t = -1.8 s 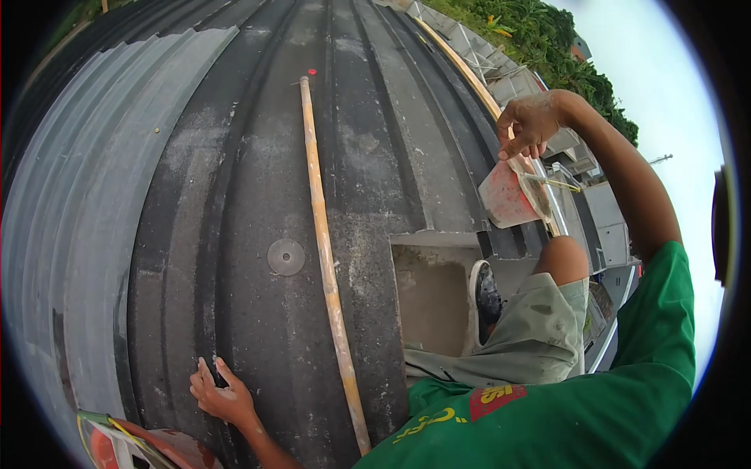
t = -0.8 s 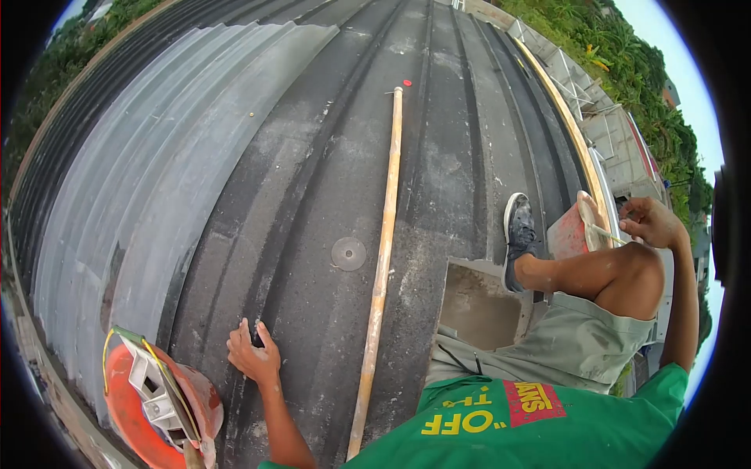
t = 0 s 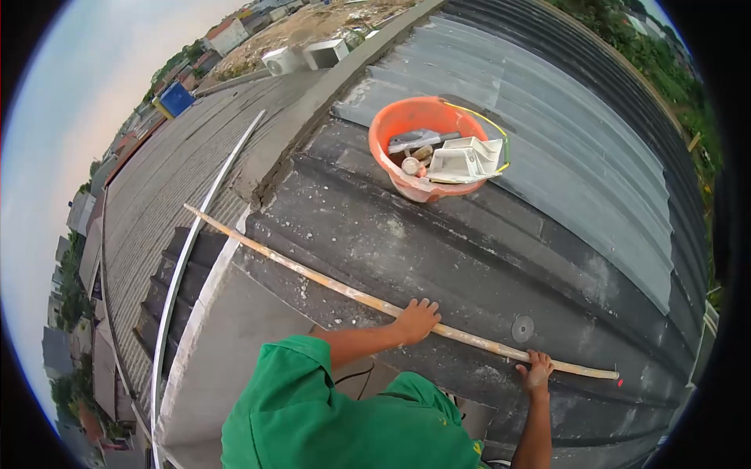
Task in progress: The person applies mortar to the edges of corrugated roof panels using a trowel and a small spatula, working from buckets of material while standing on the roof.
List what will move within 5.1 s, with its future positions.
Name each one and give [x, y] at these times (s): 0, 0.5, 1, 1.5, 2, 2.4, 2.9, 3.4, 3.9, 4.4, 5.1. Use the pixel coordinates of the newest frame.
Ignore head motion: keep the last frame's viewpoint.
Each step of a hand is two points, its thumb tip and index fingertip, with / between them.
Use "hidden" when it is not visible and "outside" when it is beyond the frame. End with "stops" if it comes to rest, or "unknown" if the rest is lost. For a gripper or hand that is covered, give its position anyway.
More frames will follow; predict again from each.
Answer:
long wooden pole: [385, 307] [371, 292] [299, 243] [164, 216] [146, 239] [196, 234] [226, 230] [209, 256] [215, 254] [192, 282] hidden
left hand: [428, 329]/[432, 316] [373, 301]/[382, 287] [272, 275]/[257, 244] [182, 211]/[168, 202] [156, 241]/[149, 239] [196, 253]/[189, 251] [216, 252]/[213, 247] [211, 264]/[203, 266] [208, 272]/[201, 272] [210, 282]/[186, 277] [515, 318]/[513, 273]
right hand: [519, 368]/[531, 351] [518, 354]/[525, 346] [623, 227]/[653, 208] [514, 313]/[534, 293] [505, 277]/[521, 259] [473, 287]/[495, 273] [465, 299]/[488, 285] [465, 300]/[487, 284] [467, 302]/[489, 285] [476, 315]/[497, 293] [554, 382]/[568, 388]

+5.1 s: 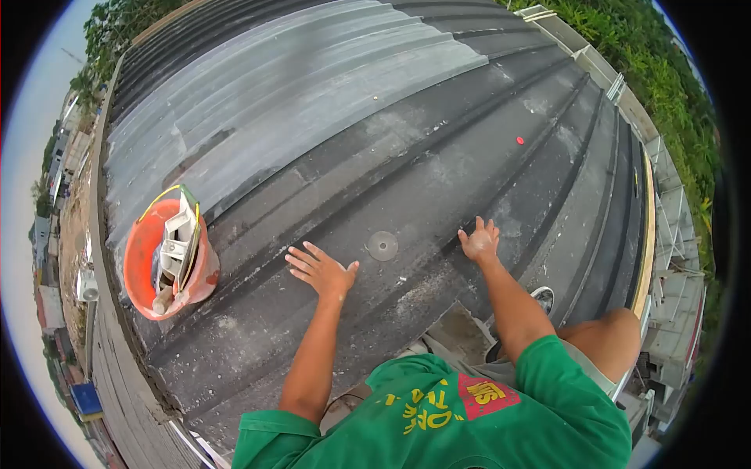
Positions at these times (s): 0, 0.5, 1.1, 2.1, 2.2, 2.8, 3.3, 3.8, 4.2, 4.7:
left hand: [355, 262]/[307, 244] [336, 239]/[317, 209] [338, 243]/[315, 204] [328, 235]/[308, 203] [328, 236]/[307, 203] [330, 236]/[309, 202] [333, 235]/[310, 201] [354, 107]/[294, 138] [450, 81]/[406, 101] [441, 13]/[392, 54]
right hand: [460, 233]/[479, 217] [452, 218]/[464, 199] [463, 199]/[486, 179] [462, 204]/[478, 188] [461, 205]/[477, 189] [472, 199]/[482, 181] [480, 198]/[489, 171] [559, 213]/[561, 199] [627, 308]/[640, 315] [625, 398]/[619, 398]

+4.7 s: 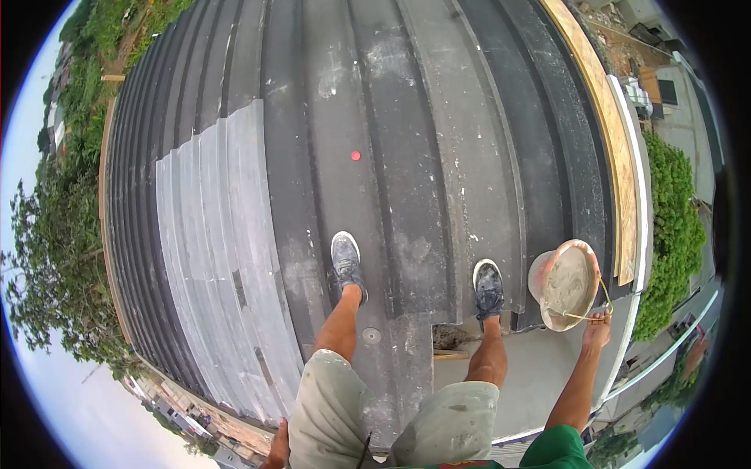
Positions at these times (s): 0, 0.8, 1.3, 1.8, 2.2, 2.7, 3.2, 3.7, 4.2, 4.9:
pink bucket of mortar: [566, 283] [530, 299] [335, 267] [290, 268] [322, 307] [406, 307] [431, 320] [434, 306] [382, 271] [285, 273]
left hand: [282, 412]/[294, 412] [268, 457]/[285, 456] [204, 433]/[214, 427] [218, 434]/[225, 429] [219, 426]/[228, 421] [225, 460]/[234, 454] [222, 453]/[228, 446] outside outside [287, 413]/[286, 426]
right hand: [608, 312]/[604, 310] [579, 348]/[570, 352] [307, 358]/[310, 365] [204, 326]/[212, 332] [247, 420]/[255, 434] [407, 418]/[409, 427] [458, 432]/[449, 421] [434, 392]/[430, 385] [317, 341]/[328, 342] [226, 318]/[232, 330]

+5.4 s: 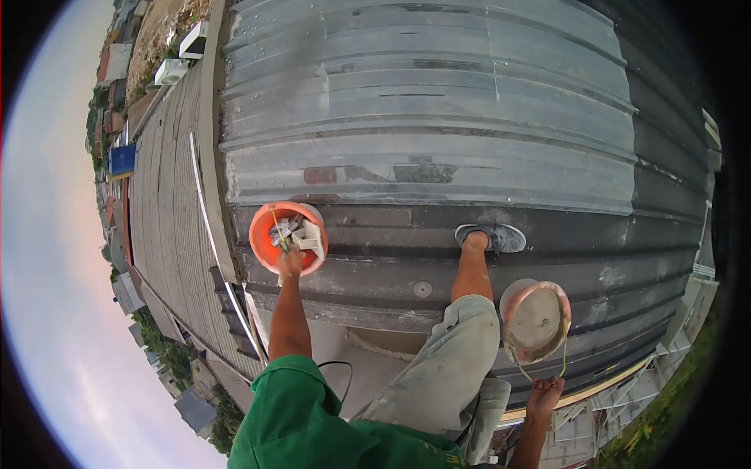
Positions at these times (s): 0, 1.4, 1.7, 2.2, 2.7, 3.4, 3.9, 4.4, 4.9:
orange bucket of tools: [287, 238] [468, 325] [415, 330] [437, 244] [552, 115] [660, 143] [681, 169] [662, 138] [656, 63]
pink bucket of mortar: [535, 320] [528, 451] [498, 463] [496, 453] [554, 418] [666, 344] [708, 291] hidden hidden
left hand: [295, 248]/[299, 248] [425, 407]/[382, 416] [397, 412]/[352, 422] [480, 232]/[451, 257] [587, 70]/[578, 81] unknown
right hand: [559, 375]/[554, 383] outside outside outside [524, 459]/[523, 453] [662, 355]/[661, 353] unknown

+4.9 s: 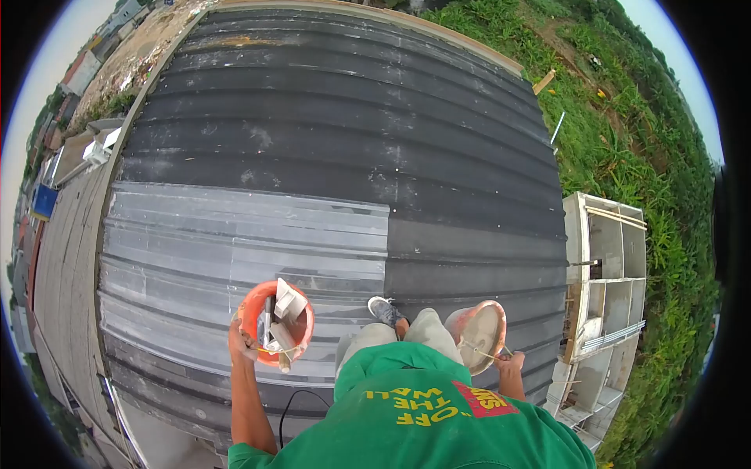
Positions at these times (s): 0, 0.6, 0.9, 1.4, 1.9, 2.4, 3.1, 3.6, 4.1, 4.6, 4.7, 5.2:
orange bucket of tools: [275, 322] [292, 283] [292, 265] [306, 195] [325, 130] [324, 83] [360, 65] [343, 77] [298, 72] [275, 56] [273, 56] [271, 41]
pink bucket of mortar: [478, 337] [471, 254] [468, 213] [469, 147] [459, 98] [452, 64] [405, 27] [338, 18] [294, 19] [297, 24] stops
left hand: [239, 320]/[239, 334] [257, 265]/[258, 277] [257, 229]/[261, 238] [273, 160]/[282, 169] [300, 90]/[307, 92] [310, 42]/[316, 44] [342, 24]/[351, 21] [325, 44]/[332, 40] [282, 39]/[287, 38] [263, 24]/[264, 25] [262, 24]/[264, 25] [264, 14]/[265, 16]
right hand: [515, 351]/[512, 354] [507, 240]/[502, 244] [499, 192]/[494, 193] [493, 113]/[489, 116] [478, 65]/[476, 68] [462, 32]/[460, 35] outside/[399, 0] outside outside [291, 2]/[292, 3] [292, 3]/[293, 3] [301, 1]/[304, 3]

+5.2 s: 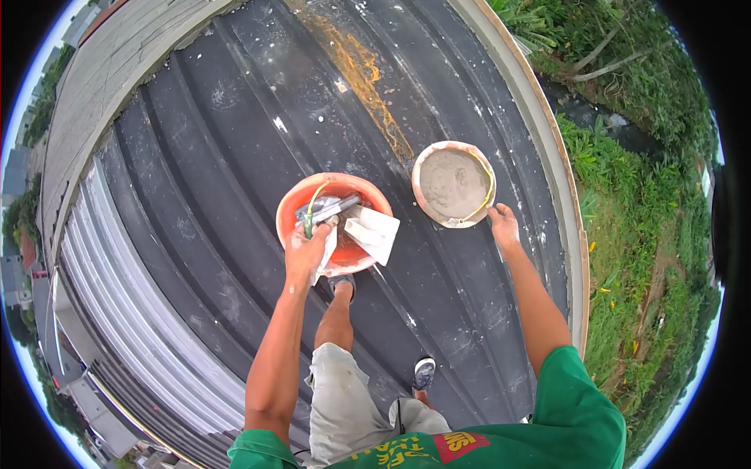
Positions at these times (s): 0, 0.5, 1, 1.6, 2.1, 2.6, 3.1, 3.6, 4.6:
orange bucket of tools: [334, 223] [374, 199] [370, 198] [370, 197] [369, 197] [369, 197] [369, 197] [369, 197] hidden
left hand: [328, 225]/[327, 227] [384, 192]/[383, 194] [385, 174]/[373, 177] [393, 182]/[381, 179] [382, 214]/[366, 185] [339, 456]/[340, 454] outside outside outside
right hand: [488, 210]/[492, 211] [462, 382]/[467, 381] [454, 384]/[454, 384] [438, 393]/[440, 394] [435, 398]/[436, 399] [441, 435]/[449, 429] [496, 399]/[498, 394] [468, 429]/[474, 420] outside

